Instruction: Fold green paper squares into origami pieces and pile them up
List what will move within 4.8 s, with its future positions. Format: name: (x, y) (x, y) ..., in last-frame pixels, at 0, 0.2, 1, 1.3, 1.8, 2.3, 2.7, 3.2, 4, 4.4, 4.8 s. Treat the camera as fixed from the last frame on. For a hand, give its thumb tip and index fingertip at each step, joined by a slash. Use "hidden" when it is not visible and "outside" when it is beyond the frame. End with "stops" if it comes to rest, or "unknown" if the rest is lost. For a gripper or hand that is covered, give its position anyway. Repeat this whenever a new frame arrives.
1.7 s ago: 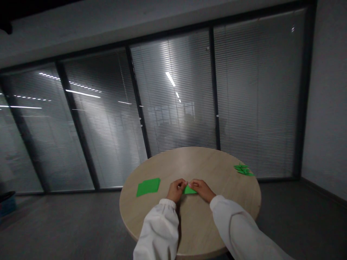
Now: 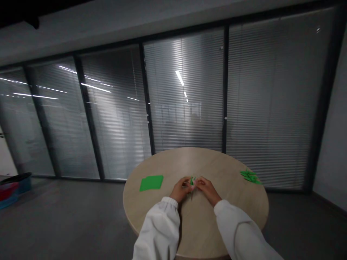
folded green origami paper: (192, 183) (193, 186) (195, 185) (195, 185) (193, 185) (194, 183) (197, 185) (197, 176) (189, 176) stops
left hand: (195, 188)/(194, 179) (197, 189)/(194, 181) (194, 183)/(192, 176) (193, 185)/(192, 176) (190, 183)/(187, 175) (189, 180)/(184, 175) (194, 188)/(190, 178) (188, 180)/(184, 179) (187, 177)/(187, 178) (190, 179)/(192, 180) (194, 185)/(193, 181)
right hand: (195, 181)/(197, 185) (195, 183)/(196, 182) (198, 184)/(197, 179) (198, 182)/(198, 183) (198, 180)/(198, 182) (200, 179)/(201, 175) (203, 177)/(205, 172) (203, 177)/(204, 173) (193, 185)/(191, 184) (195, 182)/(197, 182) (197, 182)/(200, 180)

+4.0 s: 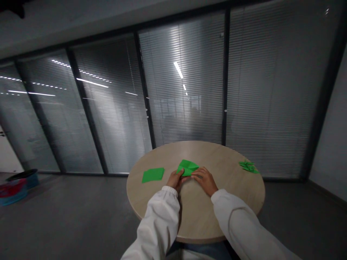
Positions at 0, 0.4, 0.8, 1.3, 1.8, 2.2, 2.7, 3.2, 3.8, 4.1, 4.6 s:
left hand: (185, 169)/(186, 170) (189, 171)/(190, 172) (192, 176)/(191, 172) (191, 174)/(188, 171) (191, 174)/(187, 171) (190, 173)/(186, 169) (190, 173)/(186, 169) (184, 168)/(183, 168) (183, 166)/(182, 164) (190, 172)/(186, 176) (189, 172)/(184, 176)
right hand: (191, 177)/(190, 175) (194, 173)/(196, 174) (195, 173)/(198, 172) (195, 174)/(198, 163) (194, 174)/(196, 168) (194, 174)/(196, 168) (193, 176)/(194, 170) (194, 175)/(195, 169) (194, 174)/(195, 170) (193, 175)/(195, 170) (192, 177)/(192, 171)

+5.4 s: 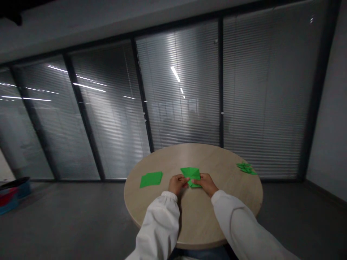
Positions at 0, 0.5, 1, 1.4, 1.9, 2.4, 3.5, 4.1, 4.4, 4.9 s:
folded green origami paper: (192, 176) (194, 176) (194, 176) (195, 175) (191, 181) (190, 185) (189, 181) stops
left hand: (191, 179)/(187, 183) (192, 178)/(189, 183) (189, 178)/(187, 185) (190, 177)/(188, 184) (188, 173)/(189, 177) (182, 169)/(182, 179) (187, 173)/(187, 178) (186, 173)/(184, 180) (182, 171)/(182, 179) (186, 174)/(184, 176)
right hand: (192, 181)/(191, 179) (192, 180)/(192, 180) (192, 180)/(191, 178) (192, 180)/(191, 176) (189, 188)/(188, 182) (187, 192)/(186, 186) (189, 181)/(188, 181) (194, 177)/(190, 173) (194, 181)/(186, 176) (194, 180)/(188, 173)

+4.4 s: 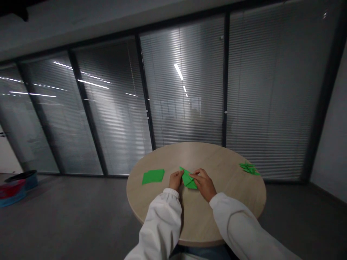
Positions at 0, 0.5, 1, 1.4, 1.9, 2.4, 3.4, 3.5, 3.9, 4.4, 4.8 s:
folded green origami paper: (189, 180) (189, 180) (189, 182) (190, 183) (190, 183) (193, 188) (194, 189) (193, 189) (193, 187) stops
left hand: (185, 169)/(184, 177) (189, 172)/(186, 174) (191, 174)/(189, 174) (192, 175)/(189, 173) (194, 176)/(190, 174) (198, 184)/(193, 170) (197, 185)/(196, 173) (197, 185)/(195, 173) (197, 183)/(194, 172) (197, 181)/(193, 172) (196, 179)/(192, 171)
right hand: (196, 179)/(188, 174) (196, 178)/(190, 172) (191, 180)/(192, 182) (191, 180)/(192, 182) (192, 177)/(193, 177) (192, 176)/(193, 177) (196, 172)/(195, 174) stops

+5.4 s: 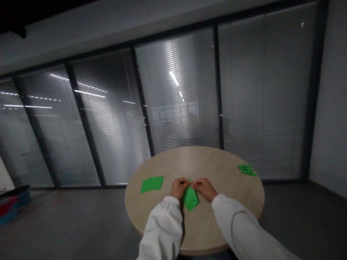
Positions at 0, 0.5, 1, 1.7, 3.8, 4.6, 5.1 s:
folded green origami paper: (190, 196) (185, 189) (187, 187) (187, 191) (195, 186) (189, 180) (190, 178)
left hand: (193, 181)/(190, 184) (181, 173)/(179, 180) (184, 174)/(182, 180) (184, 174)/(183, 179) (193, 186)/(192, 188) (189, 179)/(188, 177) (190, 183)/(187, 172)
right hand: (191, 186)/(191, 187) (191, 186)/(190, 189) (190, 184)/(191, 186) (190, 187)/(192, 191) (194, 178)/(194, 180) (193, 184)/(193, 179) (194, 182)/(192, 177)

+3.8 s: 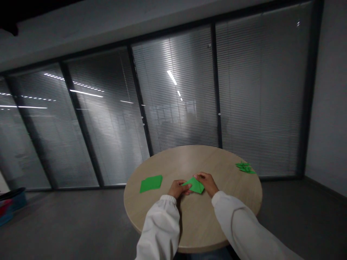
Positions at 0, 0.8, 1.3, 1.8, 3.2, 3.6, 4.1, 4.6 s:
folded green origami paper: (194, 186) (188, 180) (189, 177) (188, 178) (190, 178) (189, 179) (189, 180) (187, 177)
left hand: (192, 185)/(191, 187) (188, 179)/(187, 176) (189, 182)/(186, 171) (186, 178)/(184, 171) (190, 181)/(186, 170) (186, 178)/(185, 172) (193, 184)/(190, 183) (189, 178)/(187, 178)
right hand: (193, 177)/(193, 179) (192, 183)/(192, 179) (193, 181)/(191, 176) (193, 180)/(192, 175) (193, 182)/(191, 174) (194, 180)/(192, 171) (191, 182)/(195, 167) unknown

